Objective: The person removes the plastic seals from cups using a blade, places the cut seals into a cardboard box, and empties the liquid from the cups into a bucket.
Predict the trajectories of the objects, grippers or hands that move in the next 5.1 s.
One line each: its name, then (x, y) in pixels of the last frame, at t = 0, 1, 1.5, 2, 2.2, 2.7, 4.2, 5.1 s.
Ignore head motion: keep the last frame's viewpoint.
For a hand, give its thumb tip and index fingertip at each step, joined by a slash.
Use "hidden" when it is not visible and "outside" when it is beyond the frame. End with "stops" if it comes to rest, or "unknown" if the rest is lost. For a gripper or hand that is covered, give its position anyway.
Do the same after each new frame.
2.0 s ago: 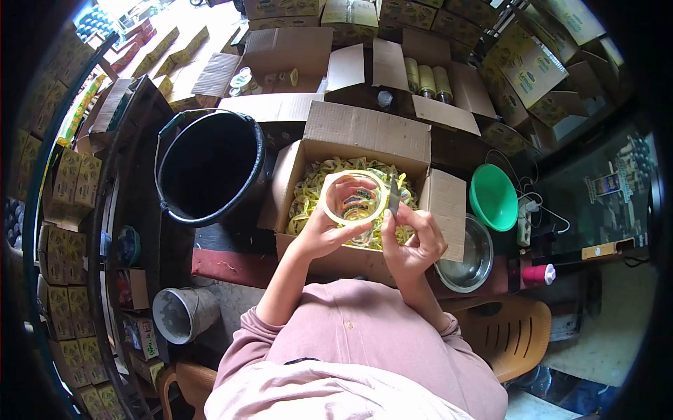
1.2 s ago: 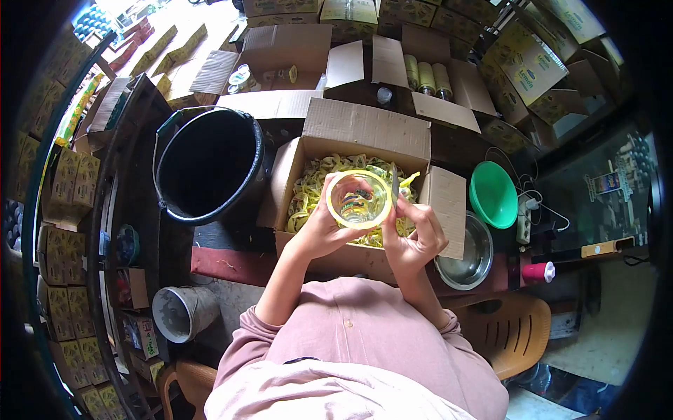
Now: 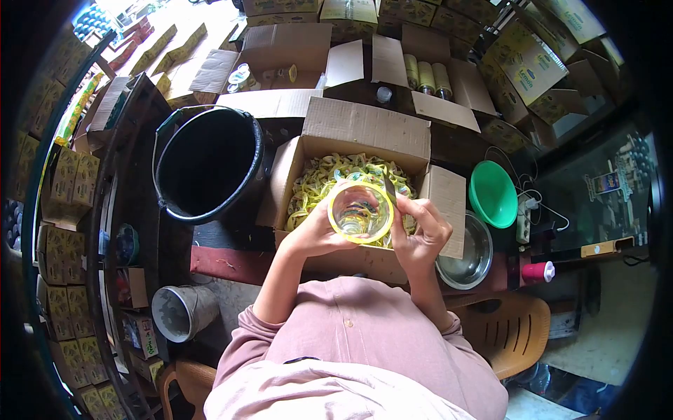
clear plastic cup with yellow rim: (360, 213) (356, 192) (363, 197) (356, 199) (354, 199) (350, 197) (356, 200) (367, 214)
left hand: (367, 243)/(369, 188) (362, 221)/(349, 168) (369, 226)/(354, 173) (364, 225)/(353, 175) (362, 227)/(351, 176) (361, 224)/(349, 173) (375, 227)/(354, 172) (373, 239)/(371, 188)
right hand: (394, 209)/(397, 196) (392, 210)/(398, 202) (394, 207)/(398, 196) (390, 205)/(392, 192) (387, 205)/(391, 192) (386, 212)/(390, 201) (389, 216)/(397, 210) (394, 207)/(400, 197)

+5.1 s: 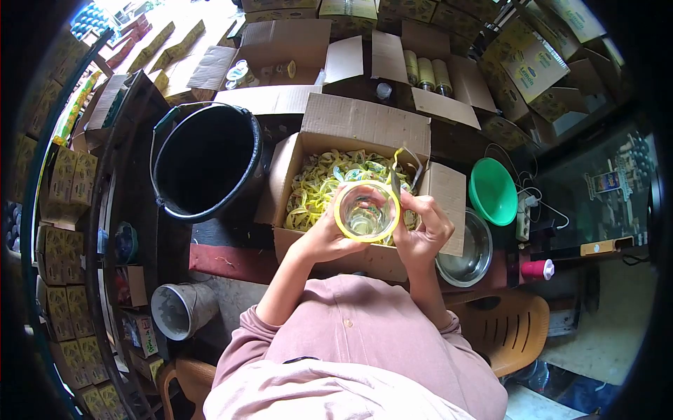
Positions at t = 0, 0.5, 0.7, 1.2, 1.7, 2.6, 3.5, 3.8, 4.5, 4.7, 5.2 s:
clear plastic cup with yellow rim: (367, 212) (359, 199) (360, 199) (360, 202) (358, 204) (353, 207) (354, 205) (358, 200) (356, 199) (356, 201) (359, 208)
small metal blade: (395, 184) (396, 199) (395, 198) (395, 189) (395, 196) (390, 205) (395, 196) (389, 201) (390, 199) (389, 197) (388, 184)
left hand: (374, 237)/(371, 186) (372, 226)/(359, 172) (374, 226)/(361, 173) (370, 229)/(365, 181) (369, 233)/(364, 182) (368, 240)/(360, 185) (367, 231)/(356, 180) (369, 227)/(359, 173) (369, 225)/(357, 177) (368, 226)/(357, 179) (367, 236)/(363, 186)
right hand: (395, 205)/(400, 195) (390, 216)/(398, 210) (389, 215)/(397, 208) (392, 209)/(398, 200) (393, 214)/(399, 208) (388, 222)/(395, 214) (391, 216)/(398, 208) (389, 216)/(394, 209) (387, 215)/(393, 208) (387, 214)/(391, 206) (391, 206)/(394, 198)

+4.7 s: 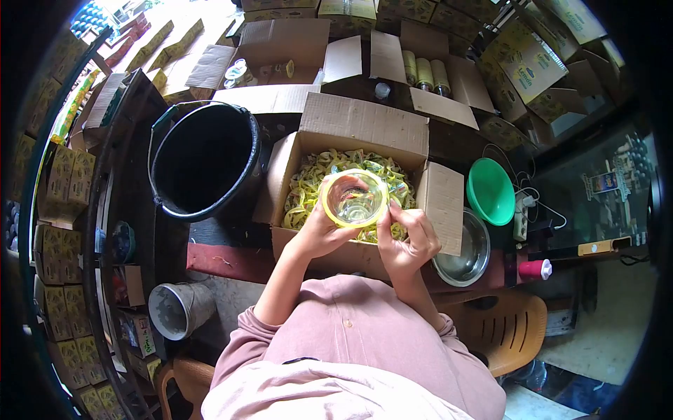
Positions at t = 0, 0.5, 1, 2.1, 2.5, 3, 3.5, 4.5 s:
clear plastic cup with yellow rim: (354, 199) (357, 207) (355, 203) (361, 220) (353, 206) (360, 216) (356, 208) (355, 210)
small metal blade: (388, 196) (387, 183) (389, 200) (388, 196) (391, 206) (388, 195) (391, 198) (406, 184)
left hand: (367, 225)/(356, 178) (365, 235)/(361, 185) (371, 231)/(362, 178) (368, 247)/(371, 197) (371, 235)/(362, 180) (372, 245)/(371, 193) (366, 229)/(362, 179) (358, 226)/(364, 181)
right hand: (386, 213)/(390, 205) (390, 205)/(393, 197) (388, 218)/(393, 212) (392, 213)/(395, 206) (390, 220)/(394, 216) (391, 214)/(395, 210) (390, 214)/(397, 209) (400, 206)/(407, 197)

